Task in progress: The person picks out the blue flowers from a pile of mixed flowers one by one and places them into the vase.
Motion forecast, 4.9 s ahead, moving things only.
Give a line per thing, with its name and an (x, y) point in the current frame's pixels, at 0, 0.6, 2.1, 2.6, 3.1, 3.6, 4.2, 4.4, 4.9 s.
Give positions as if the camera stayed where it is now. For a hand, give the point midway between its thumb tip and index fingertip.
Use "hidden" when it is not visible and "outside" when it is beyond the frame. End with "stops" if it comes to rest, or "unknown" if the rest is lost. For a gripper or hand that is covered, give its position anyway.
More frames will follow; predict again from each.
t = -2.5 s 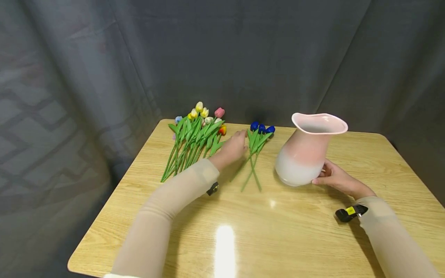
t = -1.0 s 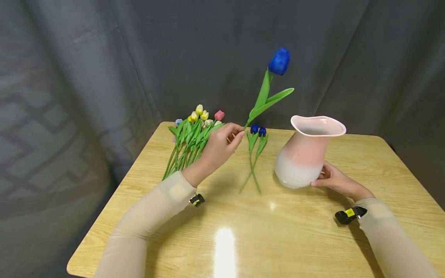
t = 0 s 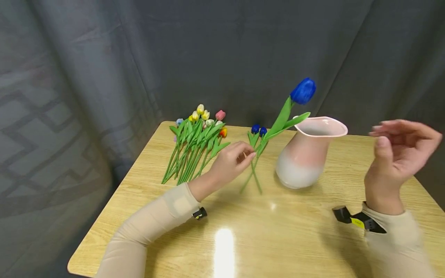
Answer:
dark blue tulip: (271, 134) (280, 147) (386, 146) (421, 98) (374, 108) (344, 125) (338, 128) (335, 129) (330, 130)
left hand: (258, 155) (265, 167) (239, 168) stops
right hand: (375, 130) (281, 146) (383, 139) outside (384, 95) (355, 112) (353, 114) (349, 115) (344, 118)

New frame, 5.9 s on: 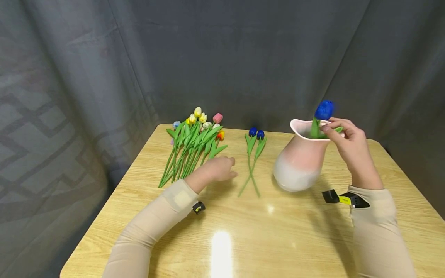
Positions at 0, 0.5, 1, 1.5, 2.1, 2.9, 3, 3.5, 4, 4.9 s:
dark blue tulip: (249, 154) (249, 154) (249, 154) (249, 154) (249, 154) (249, 152) (247, 151) (239, 122) (249, 133) (266, 143)
left hand: (238, 171) (237, 170) (238, 170) (238, 171) (248, 160) (249, 163) (247, 159) (238, 135) (245, 148) (257, 158)
right hand: (329, 127) (341, 119) (329, 149) (311, 180) (309, 182) (309, 182) (309, 182) (309, 182) (309, 182) (357, 145)

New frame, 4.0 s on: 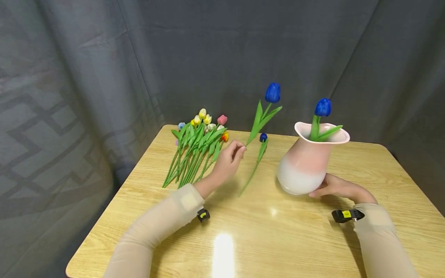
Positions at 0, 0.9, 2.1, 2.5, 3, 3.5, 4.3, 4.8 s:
dark blue tulip: (253, 134) (269, 145) (292, 150) (301, 145) (346, 132) (403, 116) (336, 132) (331, 136)
left hand: (248, 149) (260, 160) (249, 157) (238, 167) (241, 167) stops
right hand: (313, 185) (361, 148) (288, 152) (303, 144) unknown

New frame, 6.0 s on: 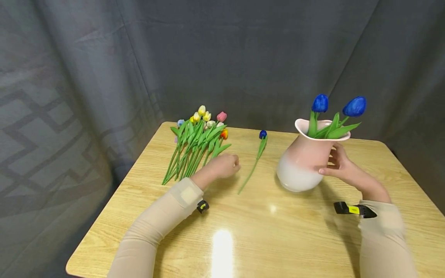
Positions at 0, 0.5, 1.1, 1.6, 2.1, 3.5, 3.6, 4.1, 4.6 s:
dark blue tulip: (259, 156) (259, 156) (259, 156) (259, 157) (256, 133) (269, 142) (270, 142) (277, 144) (281, 144)
left hand: (241, 167) (241, 167) (255, 161) (255, 168) (250, 150) (258, 162) (259, 162) (263, 166) (260, 152)
right hand: (328, 154) (310, 180) stops

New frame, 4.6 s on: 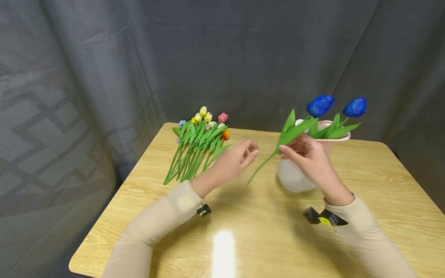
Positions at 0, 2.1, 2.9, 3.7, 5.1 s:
dark blue tulip: (282, 144) hidden (330, 131) (323, 133) (321, 133)
left hand: (260, 152) (245, 164) stops

